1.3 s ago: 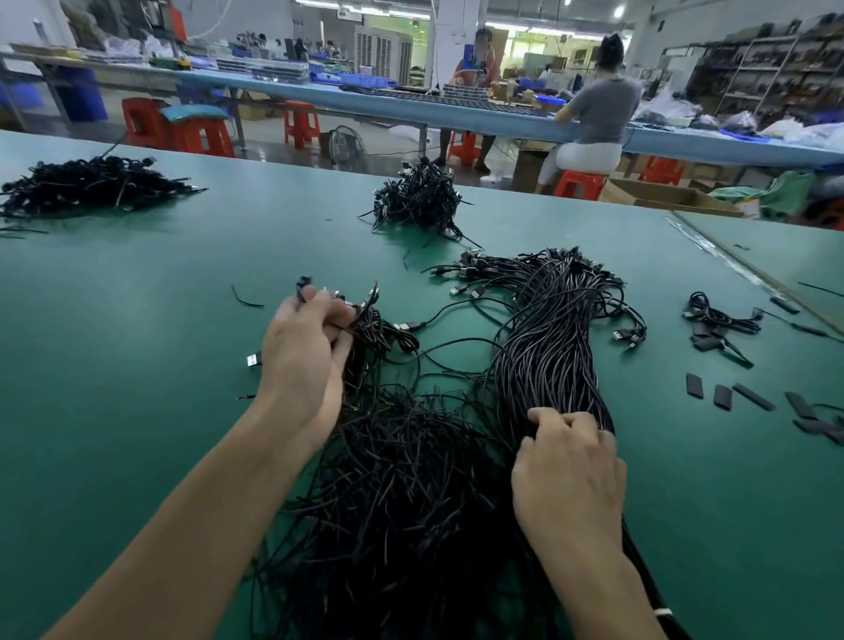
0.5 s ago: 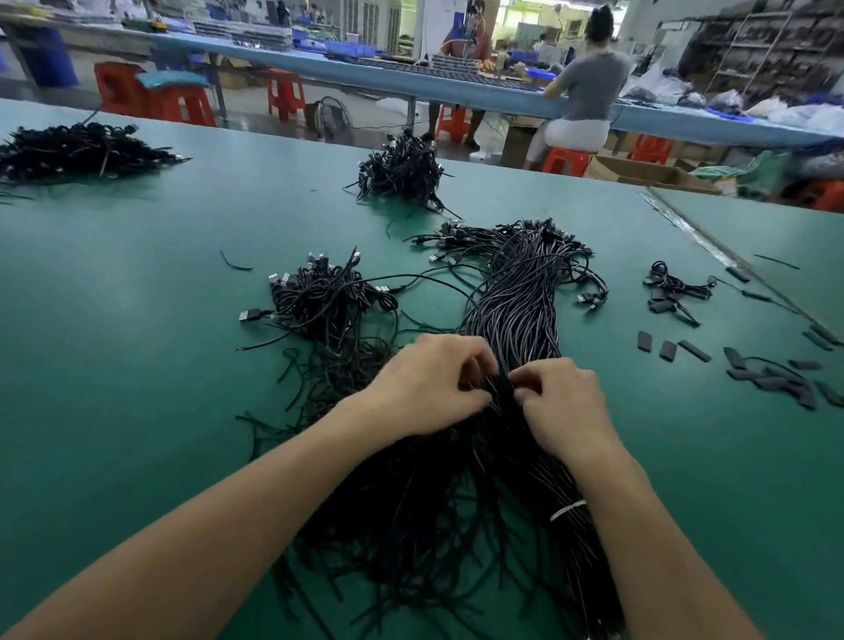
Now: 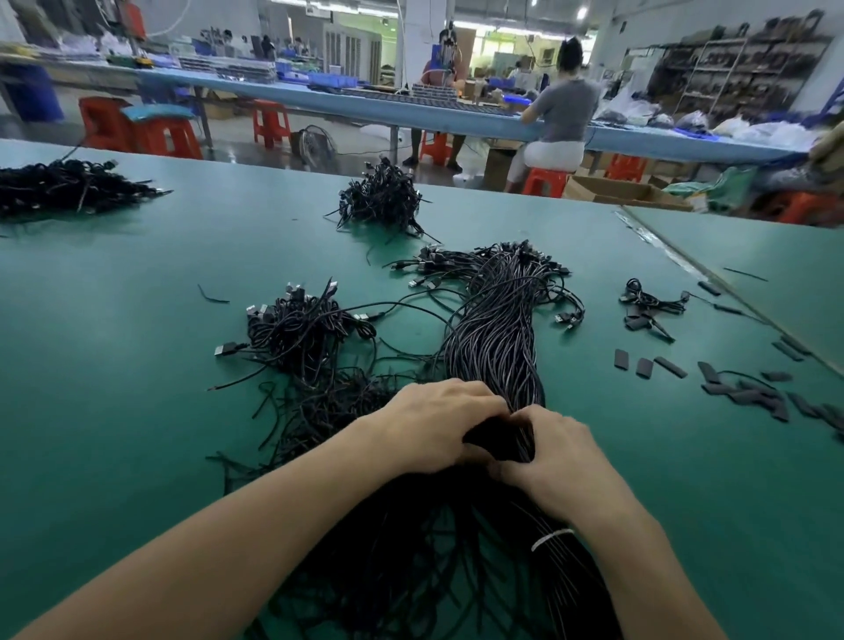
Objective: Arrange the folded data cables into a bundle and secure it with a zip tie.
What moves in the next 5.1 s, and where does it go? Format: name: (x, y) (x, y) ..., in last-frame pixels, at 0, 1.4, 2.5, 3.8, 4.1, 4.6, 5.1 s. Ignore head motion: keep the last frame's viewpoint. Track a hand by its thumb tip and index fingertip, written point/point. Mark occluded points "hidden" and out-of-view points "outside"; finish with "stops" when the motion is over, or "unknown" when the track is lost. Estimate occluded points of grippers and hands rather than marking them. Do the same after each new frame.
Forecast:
large bundle of straight black USB cables: (496, 369) (475, 330) (475, 332) (470, 330) stops
left hand: (494, 451)/(509, 413) (492, 405)/(491, 388) (486, 393)/(479, 400) (480, 395)/(478, 399) stops
right hand: (481, 463)/(502, 426) (506, 429)/(524, 434) (602, 459)/(614, 482) (498, 423)/(505, 435) (486, 407)/(494, 422) (503, 440)/(513, 445) (502, 418)/(512, 430)

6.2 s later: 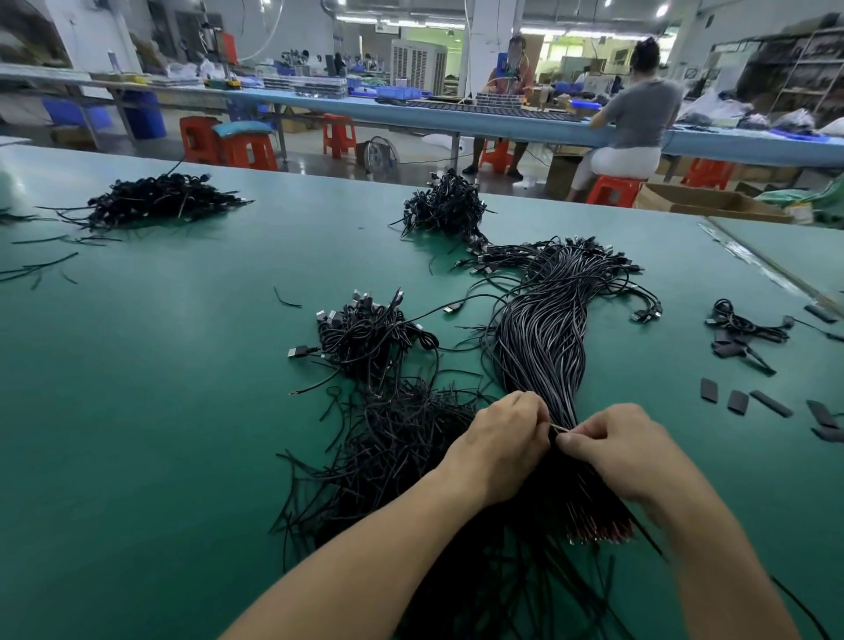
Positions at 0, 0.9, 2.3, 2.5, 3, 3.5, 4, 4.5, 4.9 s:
right hand: (554, 436)/(565, 459) (547, 449)/(560, 448) (555, 438)/(573, 444) (559, 439)/(573, 438) (568, 433)/(569, 432) (568, 425)/(582, 430) (607, 526)/(629, 548) (556, 434)/(569, 446) (609, 494)/(662, 514)

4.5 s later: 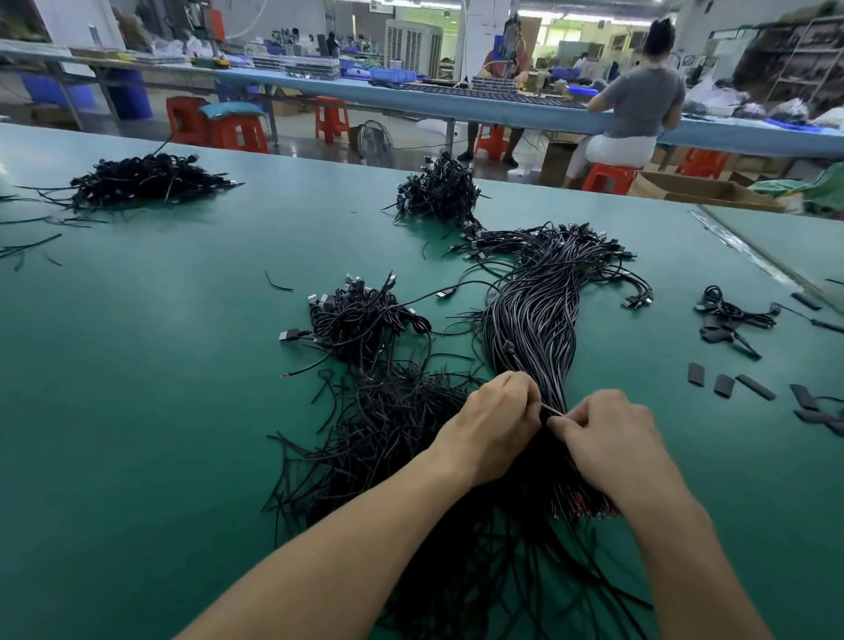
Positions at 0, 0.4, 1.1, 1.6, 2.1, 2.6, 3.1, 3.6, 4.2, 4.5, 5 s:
black USB cable: hidden hidden hidden hidden hidden hidden (649, 519) (603, 471) (663, 466) (557, 418) (621, 415)
left hand: (536, 398)/(535, 405) (533, 395)/(533, 404) (534, 394)/(532, 400) (532, 391)/(532, 401) (529, 394)/(530, 398) (532, 397)/(533, 402) (533, 394)/(531, 403) (534, 396)/(534, 403) (529, 392)/(530, 401) (534, 398)/(532, 383) (520, 402)/(545, 423)
right hand: (546, 416)/(558, 427) (596, 472)/(648, 491) (538, 429)/(547, 425) (594, 446)/(604, 472) (540, 430)/(546, 432) (548, 415)/(558, 413) (634, 470)/(642, 490) (552, 409)/(556, 428) (622, 408)/(618, 435) (539, 405)/(538, 420) (623, 400)/(624, 420)

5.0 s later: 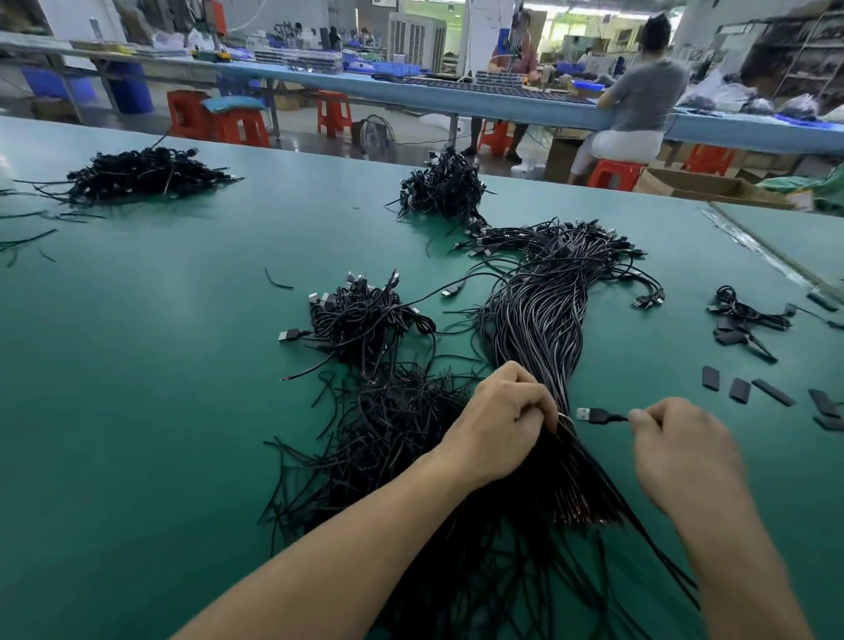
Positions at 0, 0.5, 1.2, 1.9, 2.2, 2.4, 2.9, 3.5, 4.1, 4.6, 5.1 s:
black USB cable: (636, 422) (570, 357) (517, 367) (463, 382) (482, 375) (493, 413) (455, 365) (485, 421) (465, 355) (500, 399) (493, 400)
left hand: (528, 407)/(555, 430) (552, 385)/(568, 342) (524, 367)/(490, 395) (453, 298)/(498, 293) (490, 331)/(516, 358) (505, 377)/(496, 433) (463, 285)/(520, 304) (504, 380)/(476, 451) (478, 298)/(504, 301) (522, 353)/(490, 436) (505, 358)/(460, 403)
right hand: (637, 406)/(639, 428) (560, 353)/(554, 354) (532, 360)/(529, 368) (473, 403)/(471, 412) (483, 395)/(479, 405) (498, 397)/(513, 406) (488, 390)/(478, 395) (482, 406)/(495, 419) (474, 400)/(468, 404) (510, 380)/(507, 384) (494, 396)/(493, 386)

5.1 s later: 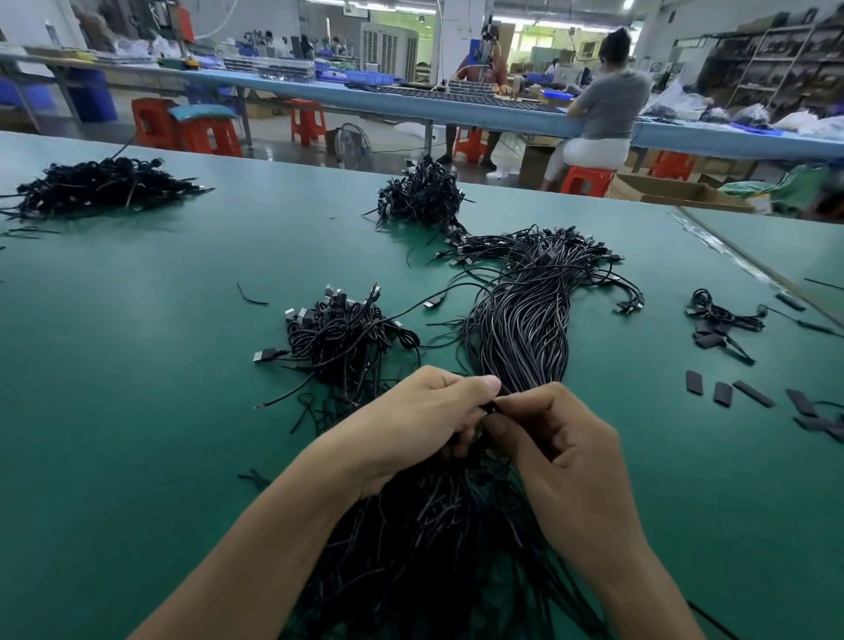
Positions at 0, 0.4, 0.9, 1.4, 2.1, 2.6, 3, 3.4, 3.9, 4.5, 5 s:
black USB cable: (485, 422) (477, 436) (420, 364) (417, 354) (498, 406) (476, 377) (457, 409) (468, 422) (467, 425) (481, 401) (486, 396)
black twist tie: hidden hidden hidden hidden (470, 365) (470, 400) (450, 381) (470, 404) (467, 420) (483, 412) (486, 411)
left hand: (494, 376)/(451, 428) (503, 352)/(509, 426) (443, 319)/(405, 391) (429, 305)/(409, 381) (513, 362)/(477, 408) (464, 321)/(475, 413) (483, 347)/(456, 419) (528, 511)/(495, 484) (501, 477)/(467, 468) (489, 432)/(469, 425) (472, 423)/(459, 419)
right hand: (486, 417)/(484, 409) (504, 398)/(505, 386) (476, 430)/(508, 421) (477, 472)/(500, 500) (505, 393)/(491, 384) (472, 406)/(493, 418) (470, 402)/(466, 395) (471, 398)/(463, 362) (468, 421)/(455, 412) (487, 399)/(483, 413) (488, 402)/(488, 429)

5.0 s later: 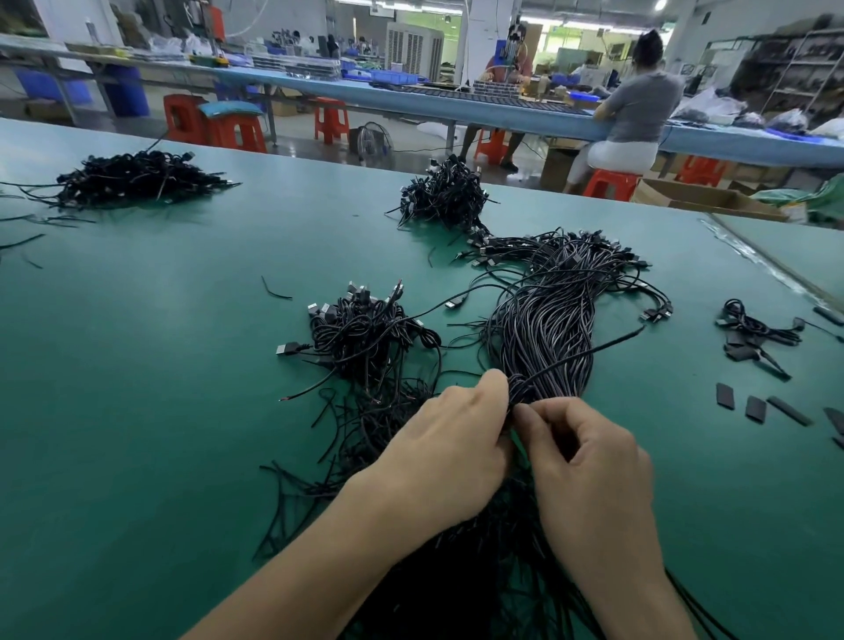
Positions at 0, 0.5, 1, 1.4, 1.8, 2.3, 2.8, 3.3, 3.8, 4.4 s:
black USB cable: (512, 400) (534, 391) (539, 406) (553, 377) (552, 388) (539, 414) (558, 382) (524, 395) (531, 399) (539, 387)
black twist tie: (512, 414) (537, 415) (550, 423) (544, 409) (541, 399) (543, 422) (553, 398) (517, 420) (546, 401) (538, 397)
left hand: (496, 426)/(484, 422) (562, 393)/(545, 402) (557, 388)/(563, 403) (532, 414)/(508, 358) (516, 385)/(512, 401) (542, 368)/(583, 407) (537, 406)/(511, 437) (554, 396)/(548, 401) (555, 410)/(527, 382) (530, 394)/(523, 394)
right hand: (514, 406)/(513, 433) (528, 416)/(514, 422) (533, 413)/(515, 409) (548, 400)/(536, 418) (537, 401)/(524, 403) (535, 408)/(522, 421) (570, 399)/(550, 412) (508, 412)/(489, 420) (561, 399)/(540, 410) (544, 405)/(532, 417)

